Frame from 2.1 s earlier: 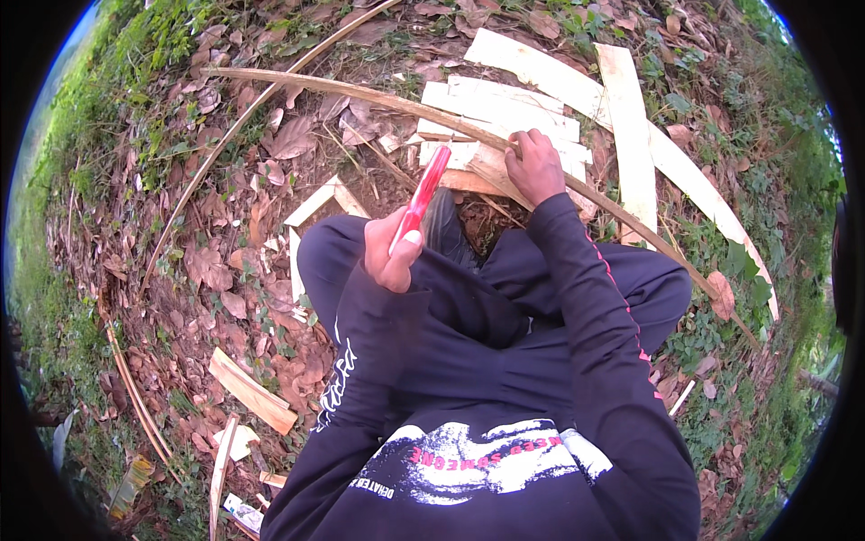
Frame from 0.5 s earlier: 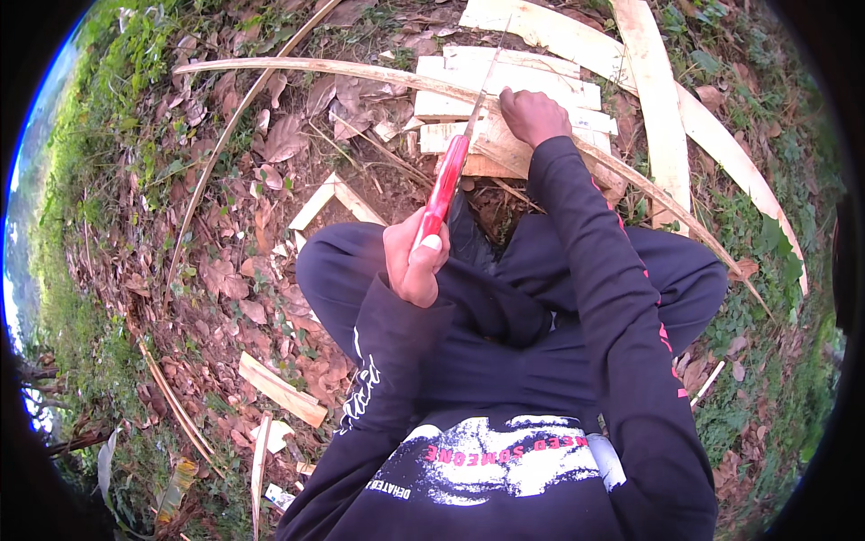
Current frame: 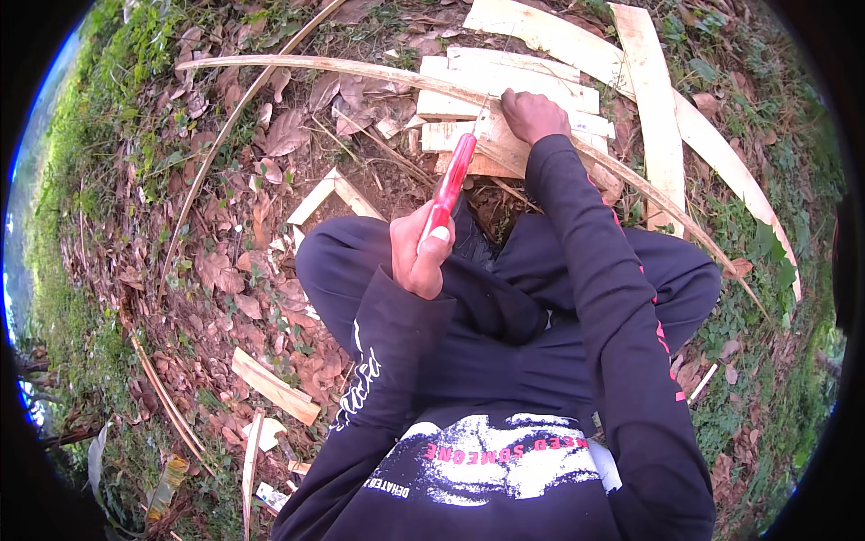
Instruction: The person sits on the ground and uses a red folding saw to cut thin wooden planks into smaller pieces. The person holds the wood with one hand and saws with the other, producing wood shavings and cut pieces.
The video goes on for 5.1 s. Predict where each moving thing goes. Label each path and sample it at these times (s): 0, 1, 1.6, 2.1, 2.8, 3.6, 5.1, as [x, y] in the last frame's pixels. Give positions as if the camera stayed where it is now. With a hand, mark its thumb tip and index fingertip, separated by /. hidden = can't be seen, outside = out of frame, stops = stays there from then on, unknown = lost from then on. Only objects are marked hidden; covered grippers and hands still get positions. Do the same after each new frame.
red-handled hand saw: [466, 143] [481, 122] [458, 149] [464, 151] stops
left hand: [442, 231]/[446, 242] [459, 204]/[461, 215] [435, 242]/[437, 248] [440, 242]/[440, 248] stops

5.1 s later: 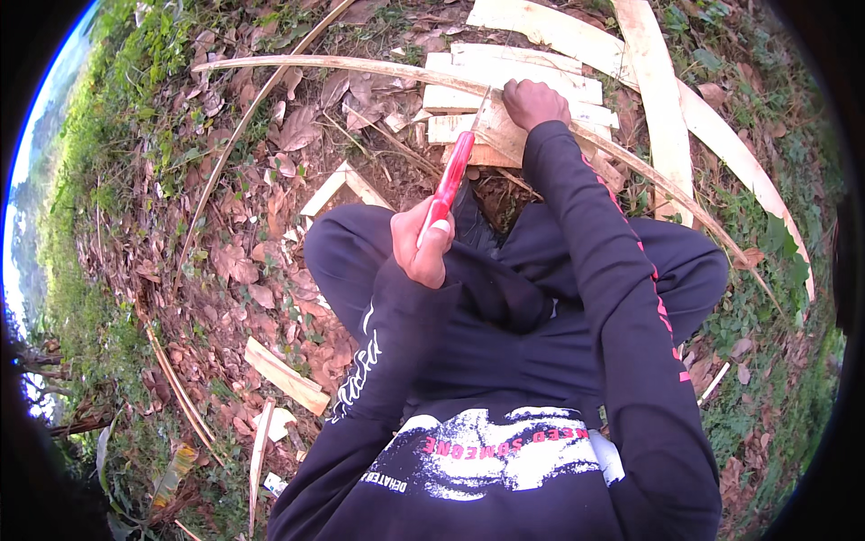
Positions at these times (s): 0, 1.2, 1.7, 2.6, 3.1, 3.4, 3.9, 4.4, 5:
red-handled hand saw: [465, 141] [473, 127] [452, 151] [462, 129] [484, 101] [452, 139] [464, 120] [471, 122] [472, 121]
left hand: [441, 224]/[447, 235] [447, 208]/[452, 217] [442, 221]/[440, 230] [448, 196]/[450, 204] [463, 175]/[466, 178] [424, 226]/[430, 236] [439, 198]/[443, 215] [448, 207]/[449, 220] [449, 194]/[454, 201]

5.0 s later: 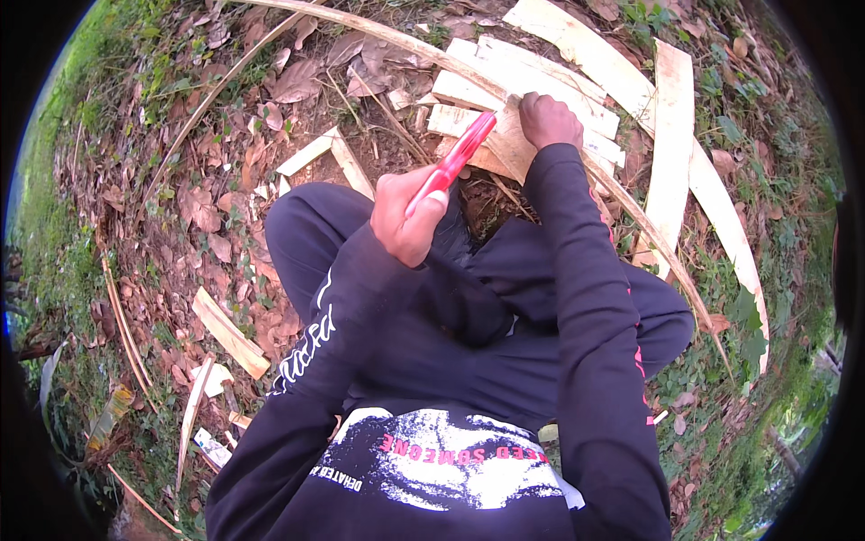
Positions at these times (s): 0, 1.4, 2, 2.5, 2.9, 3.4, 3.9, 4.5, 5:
red-handled hand saw: [484, 123] [482, 116] [468, 130] [506, 94] [512, 96] [484, 128] [456, 169] [500, 109] [511, 110]
left hand: [439, 193]/[442, 200] [439, 193]/[448, 190] [425, 200]/[424, 216] [461, 166]/[463, 178] [474, 160]/[466, 175] [445, 202]/[451, 204] [414, 244]/[423, 247] [455, 182]/[450, 194] [462, 183]/[458, 194]

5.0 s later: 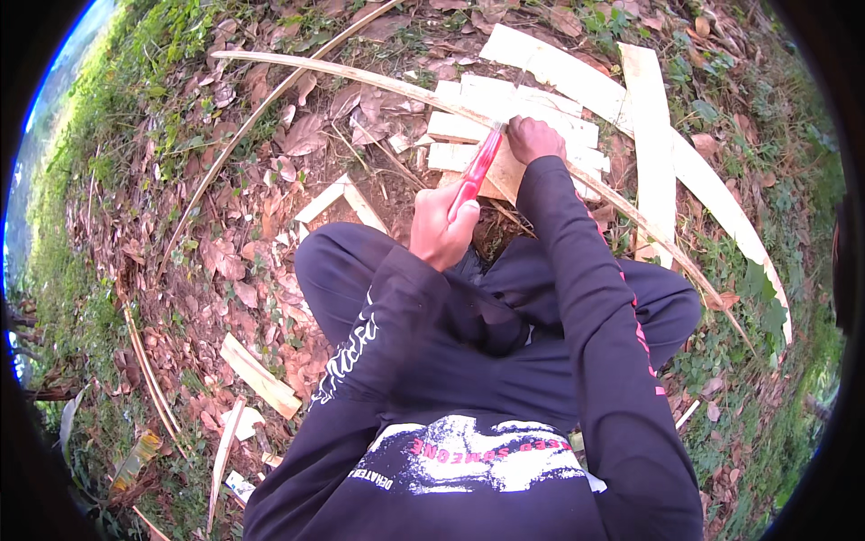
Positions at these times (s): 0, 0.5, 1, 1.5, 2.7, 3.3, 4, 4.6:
red-handled hand saw: [493, 138] [385, 131] [407, 128] [426, 134] [480, 148] [483, 147] [459, 204] [472, 186]
short thick wooden block: [506, 173] [509, 180] [533, 177] [516, 172] stops
left hand: [461, 209]/[460, 219] [386, 212]/[399, 216] [400, 209]/[412, 214] [414, 208]/[424, 215] [454, 217]/[459, 226] [455, 220]/[459, 236] [428, 288]/[429, 301] [441, 267]/[448, 287]
right hand: [512, 119]/[517, 134] [514, 161]/[545, 132] [569, 211]/[584, 167] [547, 154]/[550, 142] [521, 115]/[526, 136] stops

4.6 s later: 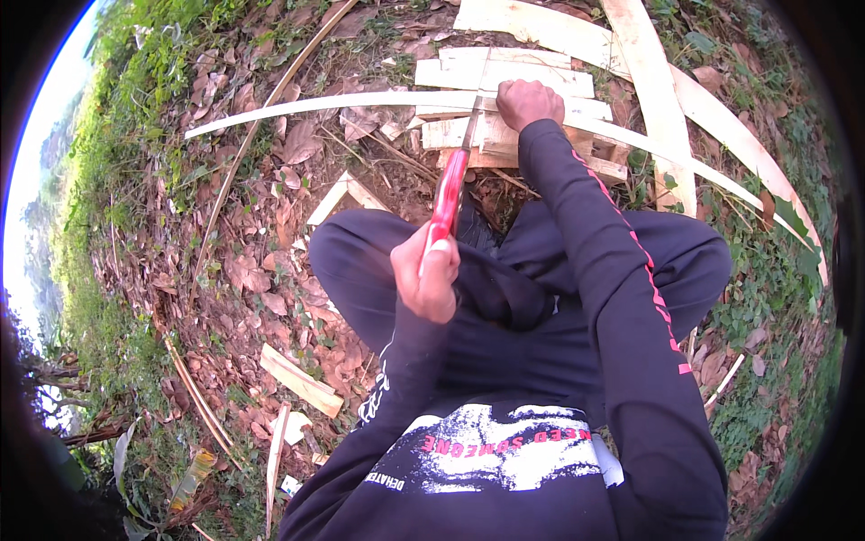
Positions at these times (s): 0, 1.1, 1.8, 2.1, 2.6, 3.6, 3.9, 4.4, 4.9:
red-handled hand saw: [458, 160] [470, 127] [464, 131] [465, 131] [459, 170] [430, 189] [432, 187] [449, 143] [448, 152]
left hand: [439, 247]/[451, 267] [448, 199]/[455, 225] [445, 204]/[461, 216] [447, 209]/[467, 210] [451, 238]/[461, 262] [405, 267]/[428, 279] [398, 275]/[422, 284] [431, 233]/[441, 240] [430, 234]/[440, 243]
right hand: [509, 82]/[516, 100] [502, 84]/[505, 102] [516, 144]/[539, 100] [509, 125]/[542, 102] [540, 101]/[550, 119] [505, 140]/[529, 91] [506, 164]/[526, 99] stops

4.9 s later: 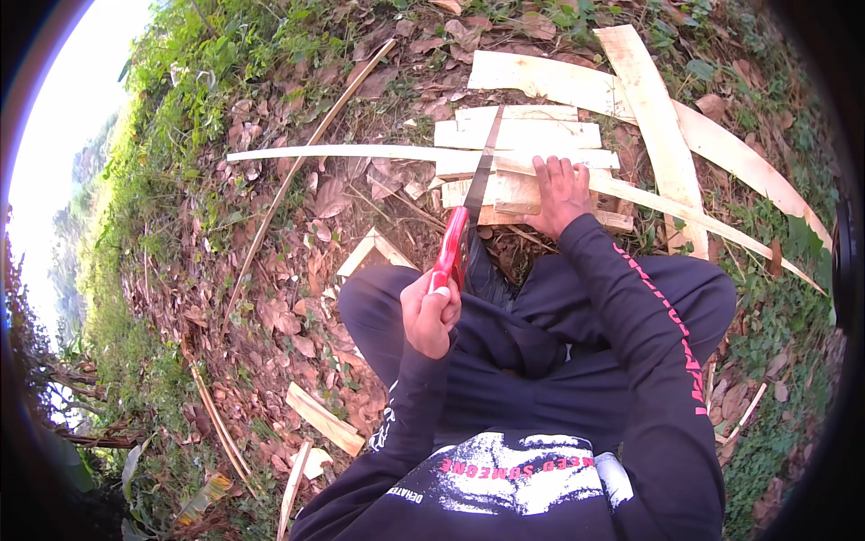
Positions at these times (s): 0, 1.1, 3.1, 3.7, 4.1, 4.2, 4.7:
red-handled hand saw: [461, 215] [473, 214] [463, 248] [466, 236] [459, 252] [454, 262] [458, 259]
left hand: [445, 289]/[454, 298] [460, 296]/[465, 309] [452, 318]/[457, 332] [458, 308]/[462, 322] [447, 335]/[448, 347] [440, 346]/[441, 358] [443, 339]/[444, 352]
right hand: [523, 215]/[539, 159] [523, 136]/[537, 158] [528, 141]/[535, 157] stops

